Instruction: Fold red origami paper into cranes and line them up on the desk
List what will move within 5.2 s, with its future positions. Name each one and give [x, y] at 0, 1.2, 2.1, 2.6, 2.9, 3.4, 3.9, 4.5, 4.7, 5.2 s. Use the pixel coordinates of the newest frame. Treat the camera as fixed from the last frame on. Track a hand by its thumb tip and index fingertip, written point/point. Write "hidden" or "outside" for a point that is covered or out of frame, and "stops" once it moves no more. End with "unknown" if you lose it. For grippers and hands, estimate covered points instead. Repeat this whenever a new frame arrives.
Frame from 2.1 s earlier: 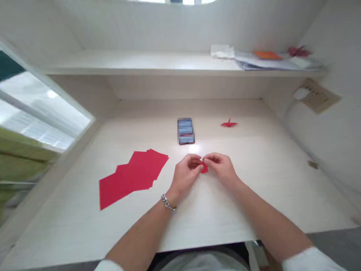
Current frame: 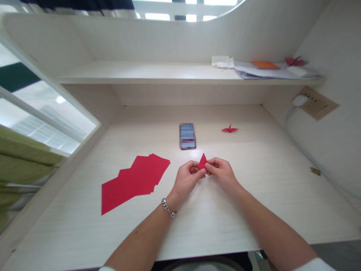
partly folded red origami paper: [203, 163] [205, 174] [201, 174] [199, 173] [200, 166] [202, 161] [203, 163] [203, 163] [204, 166] [204, 168]
left hand: [207, 170]/[204, 168] [207, 170]/[208, 176] [203, 165]/[203, 166] [201, 164]/[200, 166] [203, 165]/[202, 166] [203, 167]/[199, 161] [204, 169]/[201, 165] [205, 170]/[204, 167] [204, 171]/[203, 169] [202, 170]/[201, 169]
right hand: [205, 165]/[205, 166] [207, 163]/[207, 165] [202, 172]/[204, 173] [202, 171]/[202, 173] [203, 168]/[202, 168] [205, 166]/[206, 159] [205, 167]/[208, 164] [205, 171]/[207, 167] stops

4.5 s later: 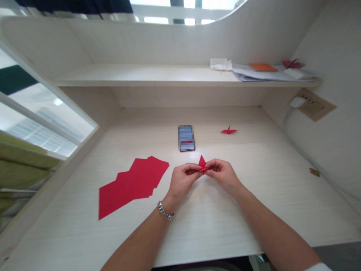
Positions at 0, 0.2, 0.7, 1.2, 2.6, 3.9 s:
partly folded red origami paper: [202, 165] [203, 168] [203, 170] [202, 171] [207, 180] [198, 166]
left hand: [205, 172]/[204, 169] [204, 173]/[202, 171] [202, 172]/[200, 171] [203, 171]/[194, 166] [211, 178]/[206, 180] [202, 168]/[200, 167]
right hand: [205, 173]/[207, 169] [205, 173]/[207, 170] [204, 172]/[208, 169] [203, 171]/[210, 166] [206, 165]/[208, 168] [204, 168]/[200, 165]

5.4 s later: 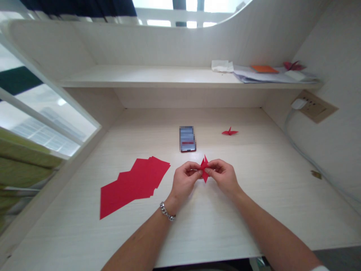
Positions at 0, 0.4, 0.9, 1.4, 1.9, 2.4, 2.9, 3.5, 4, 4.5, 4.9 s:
left hand: [205, 171]/[201, 168] [203, 171]/[200, 166] [200, 172]/[204, 168] [204, 171]/[198, 167] [206, 170]/[200, 163] [206, 172]/[202, 166] [200, 168]/[196, 161] [203, 170]/[202, 166] [203, 170]/[202, 167] [204, 172]/[203, 170] [203, 173]/[204, 171]
right hand: [206, 170]/[207, 167] [205, 172]/[207, 167] [208, 167]/[206, 169] [204, 172]/[209, 165] [206, 169]/[209, 161] [210, 163]/[211, 166] [208, 165]/[209, 167] [205, 169]/[204, 164] [205, 170]/[204, 167] [204, 174]/[203, 170] [206, 173]/[205, 169]

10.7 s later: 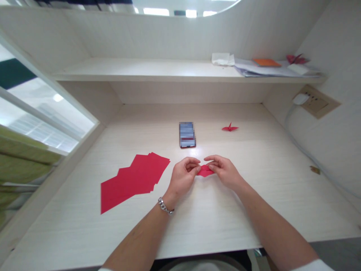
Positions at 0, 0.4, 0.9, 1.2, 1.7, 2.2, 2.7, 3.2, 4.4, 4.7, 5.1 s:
partly folded red origami paper: [205, 171] [201, 161] [203, 167] [204, 170] [205, 172] [204, 170] [204, 171] stops
left hand: [202, 168]/[200, 164] [200, 164]/[198, 156] [200, 165]/[199, 158] [203, 169]/[204, 167] [203, 171]/[204, 169] [203, 169]/[202, 164] [204, 169]/[202, 165] [200, 165]/[202, 162] [203, 170]/[200, 166] stops
right hand: [209, 166]/[205, 161] [204, 164]/[200, 161] [205, 165]/[203, 166] [206, 169]/[203, 167] [206, 170]/[204, 167] [206, 168]/[205, 166] [206, 168]/[204, 168] [208, 169]/[205, 168] [207, 171]/[208, 164] [207, 171]/[209, 165] [204, 173]/[205, 166]

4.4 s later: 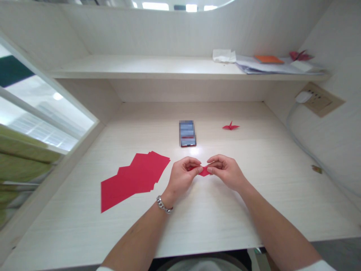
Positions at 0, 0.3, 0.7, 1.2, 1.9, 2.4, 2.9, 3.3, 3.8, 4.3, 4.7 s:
left hand: [204, 169]/[200, 165] [204, 169]/[201, 165] [205, 170]/[202, 166] [206, 171]/[204, 166] [202, 170]/[199, 166] [202, 169]/[198, 167] [200, 163]/[197, 154] [202, 163]/[201, 163] [206, 167]/[202, 161] [204, 167]/[203, 163] [203, 167]/[202, 164]
right hand: [208, 171]/[208, 163] [208, 171]/[209, 164] [205, 173]/[206, 166] [206, 171]/[208, 166] [207, 171]/[206, 172] [210, 169]/[210, 171] [206, 165]/[208, 169] [203, 166]/[203, 168] [206, 166]/[207, 161] [206, 167]/[204, 161] [206, 168]/[204, 163]

